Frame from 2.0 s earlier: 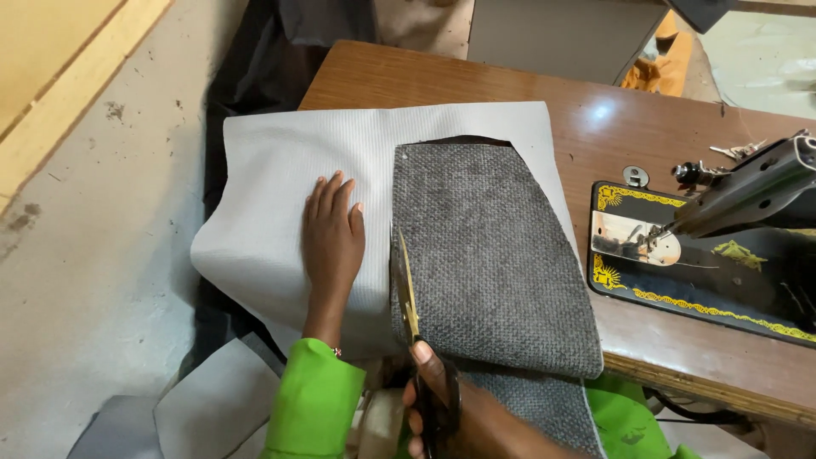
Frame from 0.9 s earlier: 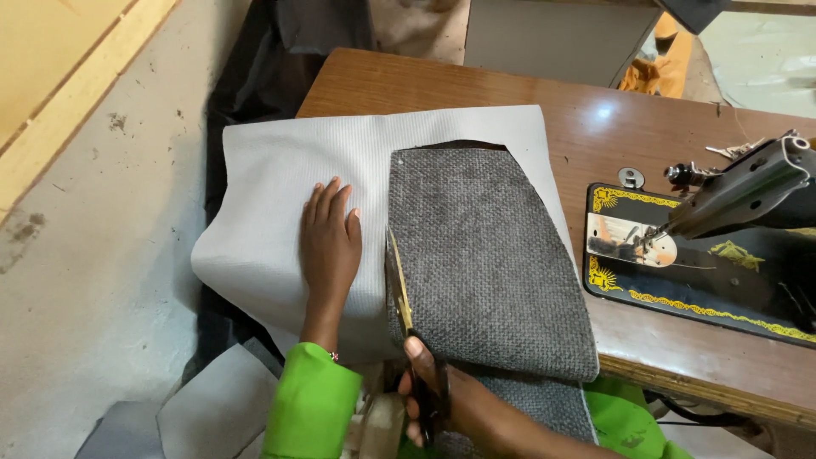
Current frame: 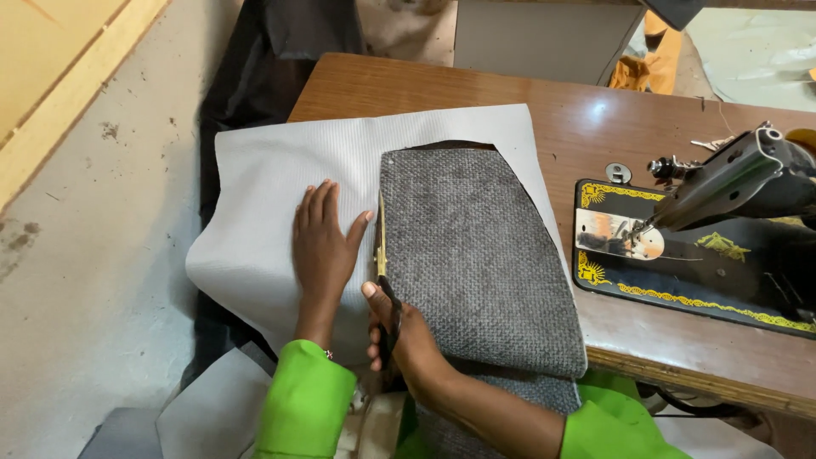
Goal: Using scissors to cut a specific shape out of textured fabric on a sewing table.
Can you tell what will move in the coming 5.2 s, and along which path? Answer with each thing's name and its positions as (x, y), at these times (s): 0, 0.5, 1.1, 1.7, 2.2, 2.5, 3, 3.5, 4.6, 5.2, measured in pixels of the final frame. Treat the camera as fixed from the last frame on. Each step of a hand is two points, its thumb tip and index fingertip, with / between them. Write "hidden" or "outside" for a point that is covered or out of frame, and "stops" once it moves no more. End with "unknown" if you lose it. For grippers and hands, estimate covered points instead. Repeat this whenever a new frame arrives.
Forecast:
gold-bladed scissors with black handles: (383, 274) (380, 244) (380, 229) (381, 215) (381, 212) (395, 222) (413, 206) (473, 134) (468, 123) (464, 125)
left hand: (367, 215)/(334, 186) (369, 207)/(329, 181) (368, 210)/(330, 181) (368, 213)/(331, 182) (367, 214)/(333, 181) (363, 209)/(339, 183) (362, 197)/(342, 181) (362, 148)/(349, 135) (357, 145)/(352, 129) (356, 145)/(352, 130)
right hand: (367, 285)/(371, 324) (368, 237)/(368, 287) (367, 223)/(368, 273) (366, 205)/(370, 243) (364, 207)/(369, 243) (386, 219)/(391, 263) (415, 200)/(417, 256) (478, 150)/(514, 153) (488, 127)/(521, 124) (486, 126)/(515, 125)

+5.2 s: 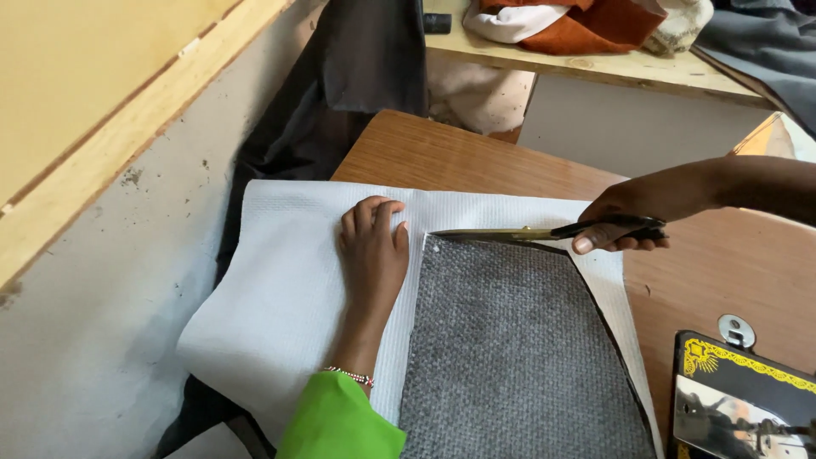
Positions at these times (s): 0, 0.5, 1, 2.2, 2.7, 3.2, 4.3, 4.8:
gold-bladed scissors with black handles: (542, 235) (529, 234) (528, 242) hidden hidden (572, 450) (448, 298) (474, 359)
large white ribbed fabric sheet: (293, 300) (293, 300) (293, 300) (287, 292) (290, 281) (292, 275) stops
left hand: (402, 228)/(400, 211) (403, 228)/(401, 212) (402, 227)/(401, 212) (421, 207)/(408, 190) (419, 188)/(405, 173) (421, 181)/(406, 170) stops
right hand: (572, 246)/(610, 249) (565, 261)/(600, 242) (561, 274)/(598, 262) unknown

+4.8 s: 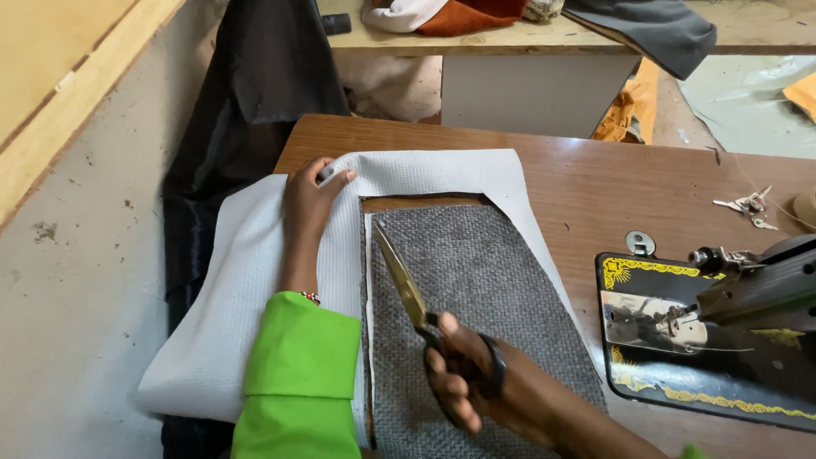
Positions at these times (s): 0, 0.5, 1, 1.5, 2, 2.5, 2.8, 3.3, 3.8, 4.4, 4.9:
gold-bladed scissors with black handles: (422, 321) (535, 376) (655, 434) (412, 298) (369, 259) (362, 240) (364, 244) (357, 209) (441, 286) (498, 320) (498, 320)
white fabric offcut strip: hidden hidden hidden hidden hidden hidden hidden (501, 183) (501, 183) (478, 178) (613, 229)
left hand: (351, 174)/(339, 170) (341, 179)/(341, 172) (339, 218)/(342, 198) (338, 209)/(341, 188) (341, 199)/(336, 181) (349, 194)/(335, 178) (351, 198)/(337, 179) (331, 191)/(328, 169) (334, 196)/(333, 182) (334, 201)/(336, 185) (337, 206)/(340, 186)

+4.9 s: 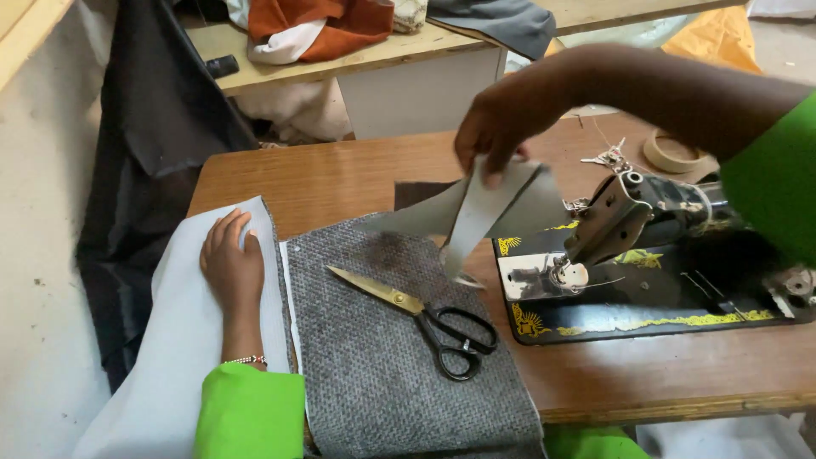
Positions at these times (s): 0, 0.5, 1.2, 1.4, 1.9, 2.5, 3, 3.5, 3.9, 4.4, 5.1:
gold-bladed scissors with black handles: (416, 307) (416, 307) (390, 293) (454, 321) (666, 304) (687, 310) stops
gray textured fabric piece: (402, 344) (402, 344) (402, 344) (402, 344) (402, 344) (402, 344) (402, 344) (402, 344) (402, 344) (384, 332) (385, 336)
large white ribbed fabric sheet: (185, 331) (184, 330) (181, 358) (182, 355) stops
white fabric offcut strip: (482, 204) (668, 85) hidden hidden hidden hidden hidden hidden hidden hidden hidden
left hand: (250, 238)/(250, 219) (246, 237)/(238, 234) (253, 281)/(244, 254) (253, 283)/(245, 255) (253, 283)/(246, 256) (254, 279)/(247, 256) (255, 277)/(249, 254) (255, 277)/(249, 255) (254, 277)/(248, 255) (273, 269)/(249, 254) (273, 269)/(247, 254)
right hand: (492, 184)/(466, 177) (671, 75)/(685, 35) (400, 306)/(405, 293) (468, 340)/(462, 323) (681, 319)/(672, 295) (423, 293)/(437, 246) (418, 251)/(417, 225) (417, 260)/(403, 235) (393, 288)/(382, 248) (390, 218)/(387, 207) (381, 212)/(385, 208)

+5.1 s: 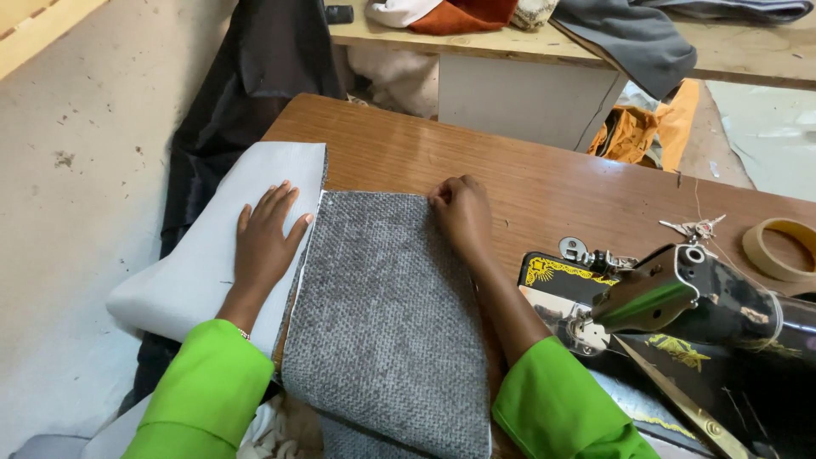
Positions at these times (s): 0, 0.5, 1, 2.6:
gray textured fabric piece: (386, 316) (383, 314) (384, 317) outside
large white ribbed fabric sheet: (214, 255) (214, 255) (214, 255) (219, 273)
left hand: (311, 214)/(296, 192) (314, 213)/(296, 193) (327, 227)/(298, 194) (318, 233)/(295, 209)
right hand: (432, 200)/(437, 197) (424, 201)/(431, 198) (477, 186)/(468, 180) outside

